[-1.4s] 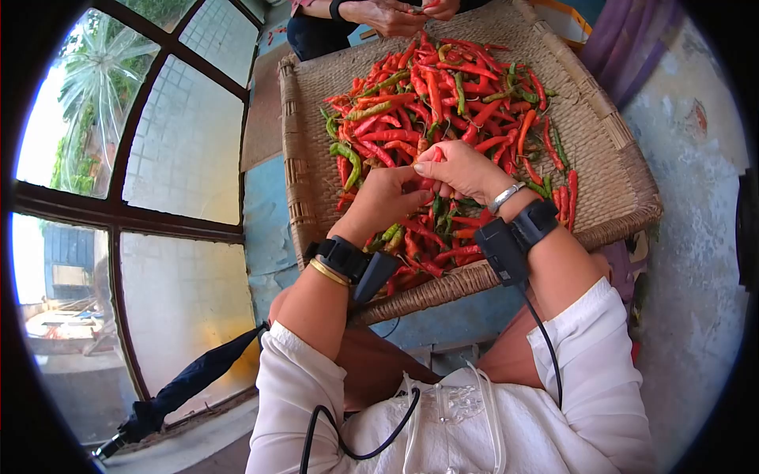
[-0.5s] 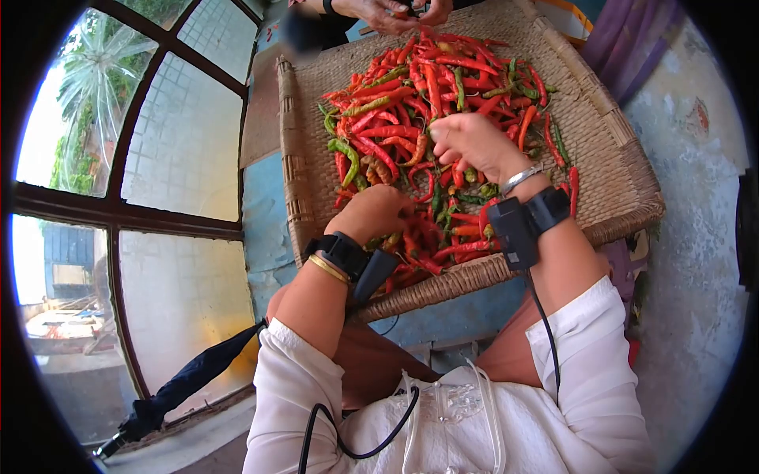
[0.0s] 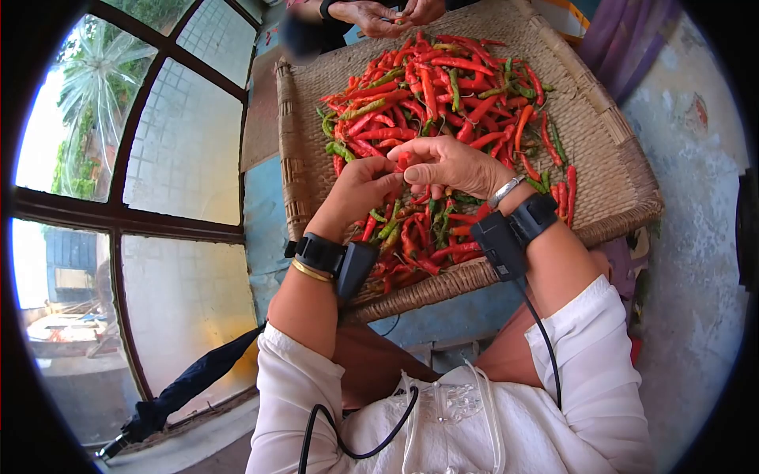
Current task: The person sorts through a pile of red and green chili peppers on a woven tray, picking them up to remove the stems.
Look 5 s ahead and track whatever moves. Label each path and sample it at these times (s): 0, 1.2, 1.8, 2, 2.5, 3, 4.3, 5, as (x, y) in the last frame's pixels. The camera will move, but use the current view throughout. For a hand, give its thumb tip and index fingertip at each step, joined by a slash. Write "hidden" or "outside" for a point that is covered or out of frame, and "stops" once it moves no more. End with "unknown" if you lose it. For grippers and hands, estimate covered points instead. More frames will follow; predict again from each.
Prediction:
green chili pepper: hidden hidden hidden hidden hidden hidden (428, 67) (408, 60)
left hand: (401, 177)/(403, 181) (406, 219)/(415, 211) (384, 145)/(384, 125) (379, 138)/(380, 104) (381, 148)/(393, 134) (394, 169)/(398, 158) (384, 155)/(374, 138) (405, 175)/(399, 166)
right hand: (402, 173)/(390, 161) (447, 196)/(427, 193) (435, 181)/(438, 180) (436, 180)/(439, 179) (436, 179)/(438, 173) (429, 160)/(432, 149) (461, 60)/(452, 65) (411, 167)/(413, 143)

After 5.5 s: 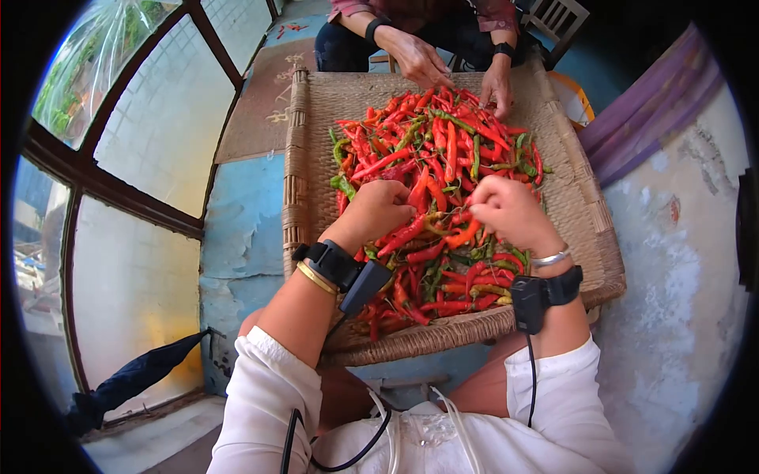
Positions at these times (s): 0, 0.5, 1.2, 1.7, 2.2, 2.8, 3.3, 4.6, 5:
orange-red chili pepper: (463, 235) (447, 196) hidden hidden hidden hidden hidden hidden hidden
red chili pepper: hidden hidden hidden (435, 221) (471, 130) hidden hidden hidden hidden
red chili pepper: hidden hidden hidden hidden hidden (396, 177) (424, 185) (479, 130) hidden
left hand: (410, 212)/(405, 203) (431, 215)/(430, 210) (419, 241)/(407, 227) (431, 236)/(427, 229) (389, 185)/(380, 157) (387, 187)/(379, 174) (425, 200)/(421, 205) (394, 200)/(397, 180) (401, 201)/(399, 189)
right hand: (473, 209)/(480, 210) (448, 198)/(441, 202) (475, 172)/(463, 168) (437, 197)/(435, 209) (524, 142)/(507, 140) (440, 194)/(430, 196) (439, 194)/(433, 199) (501, 146)/(495, 133) (442, 194)/(438, 185)

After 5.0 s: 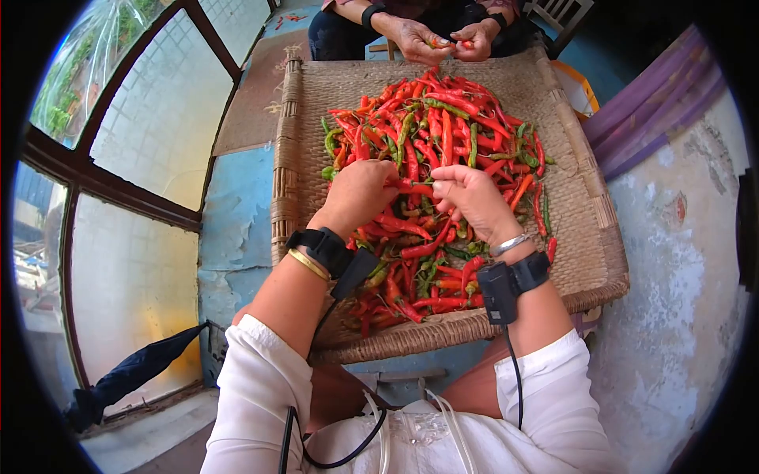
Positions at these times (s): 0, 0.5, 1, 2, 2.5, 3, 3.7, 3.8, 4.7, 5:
red chili pepper: (414, 188) (429, 187) (431, 222) hidden hidden hidden hidden hidden hidden hidden
orange-red chili pepper: hidden hidden hidden hidden (481, 234) (462, 208) (505, 108) (505, 108) hidden hidden
left hand: (393, 192)/(391, 180) (416, 201)/(411, 188) (393, 214)/(390, 200) (405, 230)/(411, 221) (412, 254)/(420, 241) (442, 237)/(435, 230) (409, 242)/(413, 230) (409, 245)/(413, 233) (438, 228)/(440, 178) (441, 229)/(446, 199)
right hand: (435, 185)/(432, 175) (436, 176)/(436, 173) (444, 191)/(442, 193) (472, 207)/(474, 203) (485, 217)/(489, 213) (465, 189)/(462, 195) (501, 158)/(486, 154) (490, 165)/(476, 161) (439, 217)/(441, 219) (446, 204)/(446, 207)

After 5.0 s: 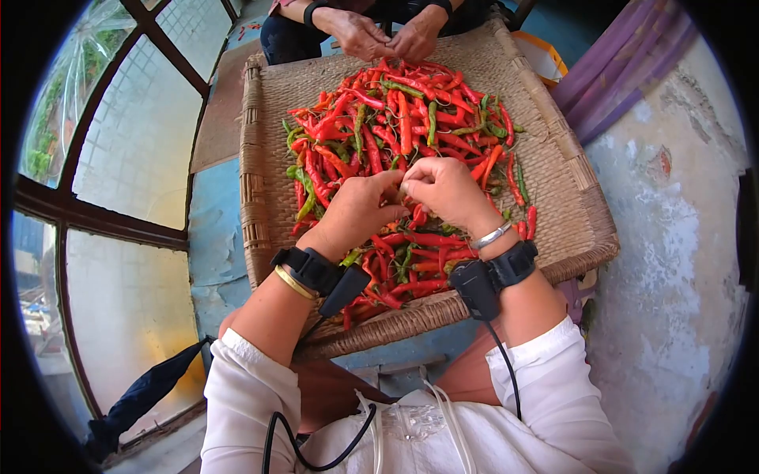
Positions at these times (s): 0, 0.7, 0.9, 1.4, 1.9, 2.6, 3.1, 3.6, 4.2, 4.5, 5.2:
small yellow-green chili pepper: (402, 190) (437, 83) hidden hidden hidden hidden hidden hidden hidden hidden hidden
long orange-red chili pepper: (444, 191) (444, 191) (444, 191) (433, 184) (422, 177) (431, 45) hidden hidden hidden hidden hidden
small red chili pepper: hidden hidden hidden hidden hidden hidden hidden hidden (408, 196) (419, 183) hidden
left hand: (405, 211)/(405, 179) (384, 223)/(382, 211) (382, 224)/(382, 208) (380, 224)/(385, 210) (403, 213)/(403, 202) (403, 214)/(403, 199) (409, 217)/(399, 159) (405, 238)/(407, 218) (406, 206)/(403, 205) (402, 194)/(402, 197) (402, 251)/(406, 242)
right hand: (406, 184)/(408, 188) (489, 104)/(478, 99) (462, 126)/(449, 128) (437, 199)/(433, 194) (426, 155)/(426, 145) (488, 106)/(476, 98) (403, 201)/(409, 198) (451, 129)/(443, 129) (410, 213)/(398, 192) (417, 193)/(412, 180) (420, 161)/(412, 156)

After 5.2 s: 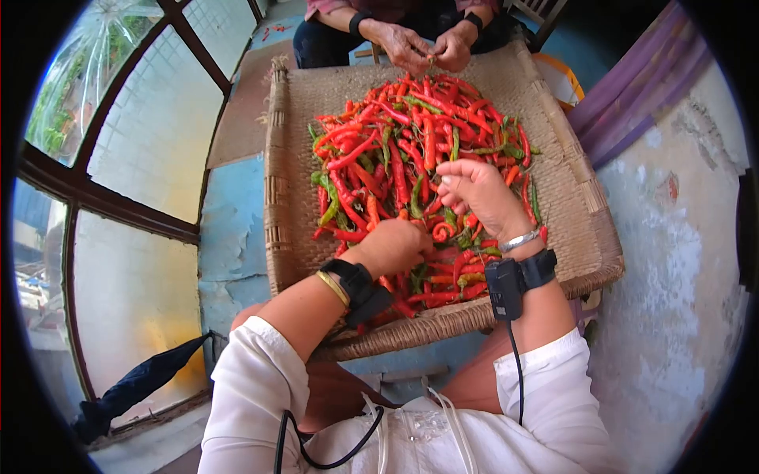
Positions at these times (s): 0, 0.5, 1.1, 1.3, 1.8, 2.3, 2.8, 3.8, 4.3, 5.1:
left hand: (419, 261)/(424, 253) (353, 175)/(328, 137) (401, 233)/(413, 213) (413, 235)/(421, 222) (397, 229)/(415, 215) (426, 225)/(435, 199) (430, 231)/(418, 214) (413, 229)/(406, 216) (418, 195)/(421, 179) (401, 242)/(400, 224)
right hand: (445, 177)/(437, 172) (452, 217)/(444, 207) (428, 237)/(428, 219) (435, 241)/(438, 222) (411, 238)/(413, 220) (429, 206)/(440, 210) (467, 175)/(467, 186) (423, 230)/(423, 218) (424, 204)/(421, 198) (435, 238)/(425, 227)

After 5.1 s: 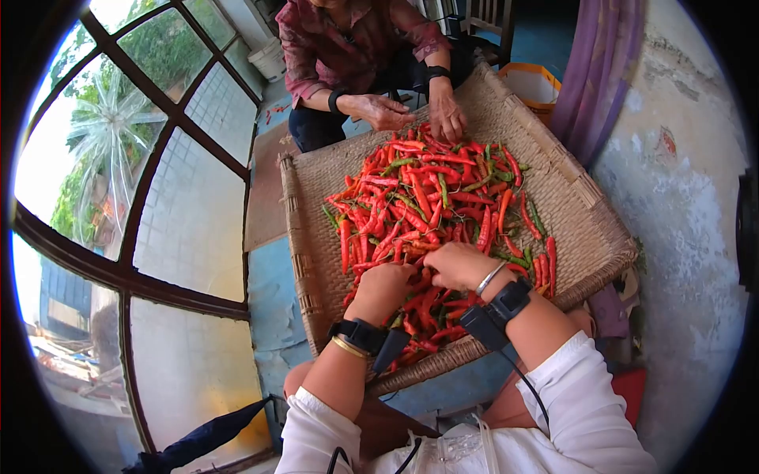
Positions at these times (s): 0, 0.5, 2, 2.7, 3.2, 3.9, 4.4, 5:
left hand: (413, 288)/(410, 273) (399, 271)/(400, 259) (424, 272)/(415, 247) (398, 273)/(386, 261) (411, 258)/(401, 252) (423, 285)/(409, 277) (421, 280)/(409, 275) (425, 275)/(418, 266)
right hand: (440, 278)/(431, 270) (420, 270)/(416, 259) (430, 267)/(435, 259) (420, 259)/(421, 248) (412, 260)/(413, 251) (456, 183)/(457, 171) (439, 261)/(436, 255) (432, 252)/(432, 245)

